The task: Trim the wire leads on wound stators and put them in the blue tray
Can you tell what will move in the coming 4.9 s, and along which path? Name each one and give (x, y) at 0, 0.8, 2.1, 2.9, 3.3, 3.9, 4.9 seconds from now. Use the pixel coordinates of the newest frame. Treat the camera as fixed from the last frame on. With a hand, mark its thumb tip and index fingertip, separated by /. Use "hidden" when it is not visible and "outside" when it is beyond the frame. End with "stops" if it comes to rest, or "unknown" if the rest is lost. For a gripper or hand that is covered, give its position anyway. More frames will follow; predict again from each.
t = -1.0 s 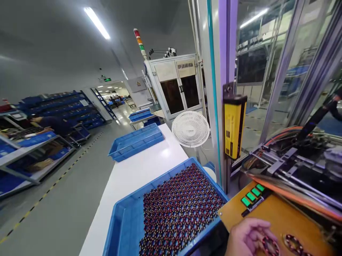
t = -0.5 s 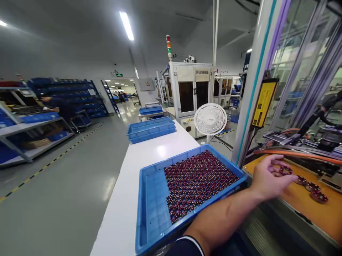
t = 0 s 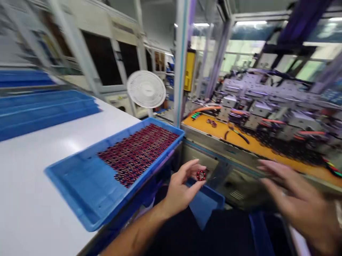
red-wound stator: (201, 175) (215, 211) (219, 221) (226, 236) (221, 232) (222, 232) (223, 238)
left hand: (204, 184)/(199, 162) (213, 220)/(207, 190) (221, 236)/(224, 216) (227, 248)/(228, 231) (221, 244)/(223, 224) (223, 244)/(225, 229) (223, 255)/(227, 232)
right hand: (256, 192)/(254, 173) (227, 247)/(224, 235) (223, 215)/(226, 230) (227, 225)/(227, 223) (223, 213)/(230, 226) (225, 226)/(229, 240) (235, 247)/(229, 242)

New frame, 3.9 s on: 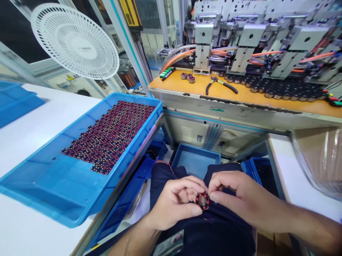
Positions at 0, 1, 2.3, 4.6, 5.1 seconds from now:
red-wound stator: (203, 201) (203, 209) (203, 190) hidden hidden
left hand: (203, 214)/(206, 198) (201, 231)/(207, 201) (203, 212)/(204, 191) unknown
right hand: (207, 192)/(212, 205) (217, 213)/(210, 211) (217, 190)/(212, 196) unknown

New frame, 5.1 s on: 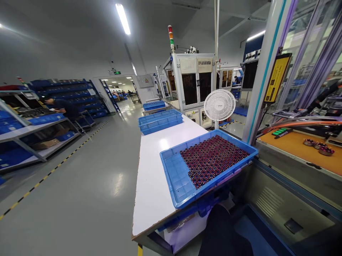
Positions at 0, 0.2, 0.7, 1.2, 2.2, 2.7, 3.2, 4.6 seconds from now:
red-wound stator: hidden hidden outside outside outside outside outside (296, 247)

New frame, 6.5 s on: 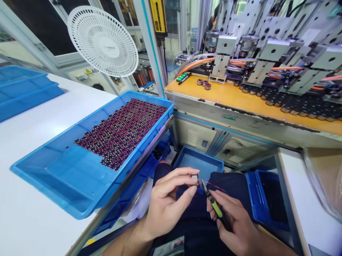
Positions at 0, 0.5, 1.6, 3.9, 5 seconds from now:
red-wound stator: (195, 180) (195, 182) (196, 183) (90, 160) hidden
green and black cutting pliers: (215, 205) (223, 201) (221, 209) (228, 91) (230, 91)
left hand: (194, 188)/(201, 184) (195, 190)/(188, 182) (191, 193)/(187, 180) (99, 157)/(98, 156) (206, 81)/(204, 79)
right hand: (215, 220)/(206, 192) (222, 223)/(213, 189) (230, 240)/(215, 198) (226, 94)/(229, 97) (225, 95)/(230, 95)

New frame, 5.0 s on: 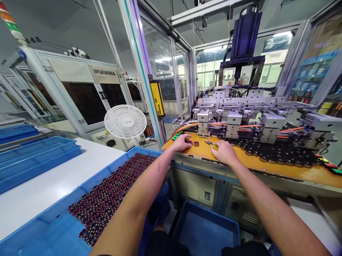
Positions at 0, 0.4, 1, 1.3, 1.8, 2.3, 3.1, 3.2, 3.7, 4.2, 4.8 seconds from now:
copper-wound stator: (189, 142) (177, 141) (167, 145) (159, 148) (154, 239) outside outside outside outside outside outside
left hand: (194, 139)/(193, 137) (181, 138)/(179, 135) (172, 140)/(169, 137) (165, 143)/(162, 140) (161, 246)/(154, 213) outside/(165, 241) outside/(166, 243) outside/(166, 244) outside/(174, 248) outside outside
right hand: (211, 149)/(215, 147) (212, 148)/(216, 147) (204, 149)/(205, 140) (183, 158)/(184, 147) (177, 237)/(163, 219) outside outside outside outside outside outside

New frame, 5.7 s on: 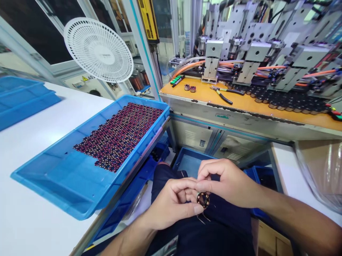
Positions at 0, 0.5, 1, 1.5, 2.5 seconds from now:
copper-wound stator: (203, 200) (202, 198) (200, 195) (198, 198) (197, 205)
left hand: (204, 212)/(208, 192) (203, 211)/(205, 191) (202, 207)/(203, 188) (199, 211)/(202, 188) (196, 224)/(202, 196)
right hand: (194, 186)/(200, 191) (199, 179)/(204, 188) (205, 188)/(207, 196) (204, 190)/(206, 201) (211, 205)/(202, 202)

